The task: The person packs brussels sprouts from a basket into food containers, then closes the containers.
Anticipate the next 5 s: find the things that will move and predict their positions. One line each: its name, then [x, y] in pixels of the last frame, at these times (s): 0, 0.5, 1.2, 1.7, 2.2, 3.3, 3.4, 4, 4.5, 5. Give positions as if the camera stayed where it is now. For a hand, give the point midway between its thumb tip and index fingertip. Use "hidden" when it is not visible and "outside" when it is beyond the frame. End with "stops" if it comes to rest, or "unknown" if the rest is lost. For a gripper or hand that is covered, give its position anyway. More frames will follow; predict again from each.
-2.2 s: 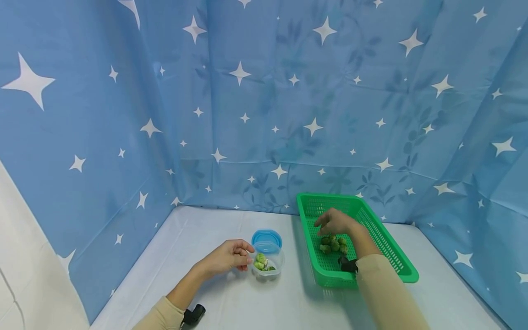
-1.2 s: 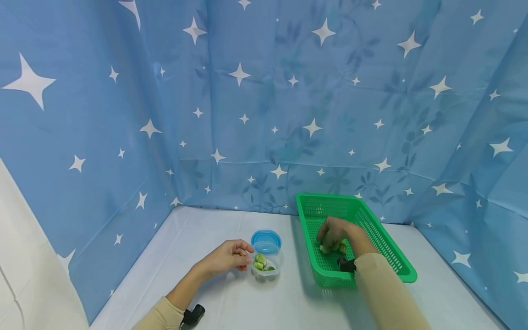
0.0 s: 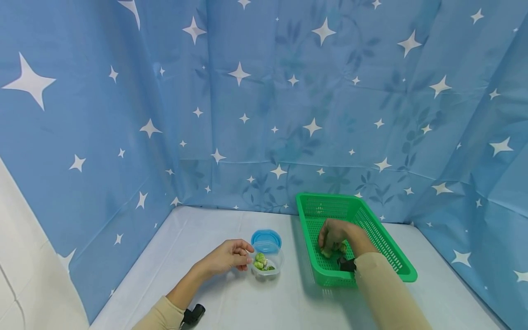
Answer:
small brussels sprout: [326, 252] [323, 248] [318, 234] [316, 220] [312, 213] [293, 200] [290, 201] [280, 211] [276, 219] [276, 228]
right hand: [327, 252] [324, 249] [319, 232] [316, 220] [313, 213] [291, 204] [289, 205] [280, 214] [275, 222] [275, 231]

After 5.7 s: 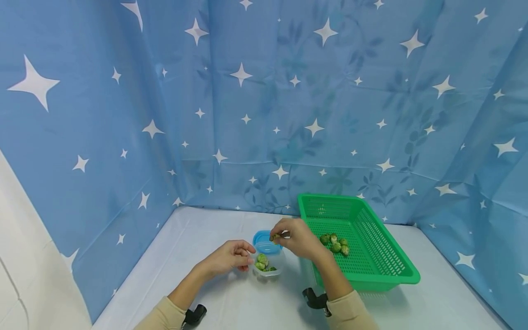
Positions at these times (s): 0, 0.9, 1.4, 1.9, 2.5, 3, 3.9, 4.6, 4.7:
small brussels sprout: [276, 237] [272, 249] [270, 255] [270, 260] stops
right hand: [276, 241] [272, 257] [272, 258] [272, 263] [271, 265] [271, 265] [273, 266] [272, 262] [272, 260]

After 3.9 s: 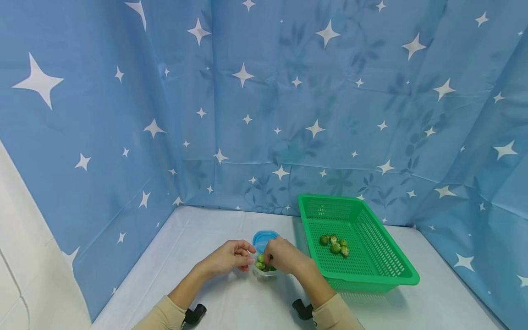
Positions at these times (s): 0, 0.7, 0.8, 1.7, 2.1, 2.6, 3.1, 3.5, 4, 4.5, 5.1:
right hand: [273, 266] [272, 262] [272, 260] [270, 231] [275, 224] [291, 209] [300, 203] [309, 202] [316, 204] [318, 212] [322, 221]

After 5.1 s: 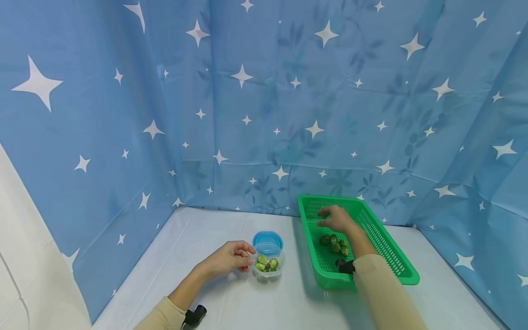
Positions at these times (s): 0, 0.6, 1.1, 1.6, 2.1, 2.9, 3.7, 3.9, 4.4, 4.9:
round dark green brussels sprout: [324, 239] [324, 239] [324, 239] [322, 240] [323, 241] [323, 243] [319, 239] [319, 236] [319, 235] [317, 223]
right hand: [321, 221] [325, 229] [327, 235] [328, 238] [328, 239] [327, 242] [324, 238] [325, 234] [324, 235] [323, 222]

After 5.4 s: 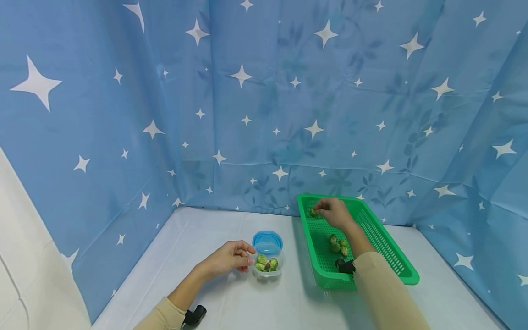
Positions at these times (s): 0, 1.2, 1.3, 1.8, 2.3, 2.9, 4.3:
round dark green brussels sprout: [314, 212] [284, 209] [281, 211] [274, 218] [268, 228] [265, 239] [262, 260]
right hand: [319, 211] [290, 208] [288, 209] [280, 217] [275, 227] [271, 239] [269, 257]

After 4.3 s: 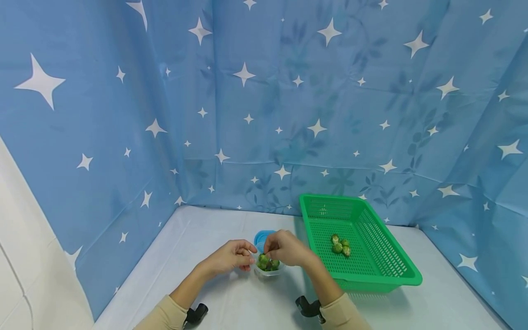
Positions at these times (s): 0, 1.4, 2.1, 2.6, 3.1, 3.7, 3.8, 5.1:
right hand: [271, 257] [267, 267] [267, 267] [267, 267] [267, 266] [266, 242] [267, 240] [301, 207]

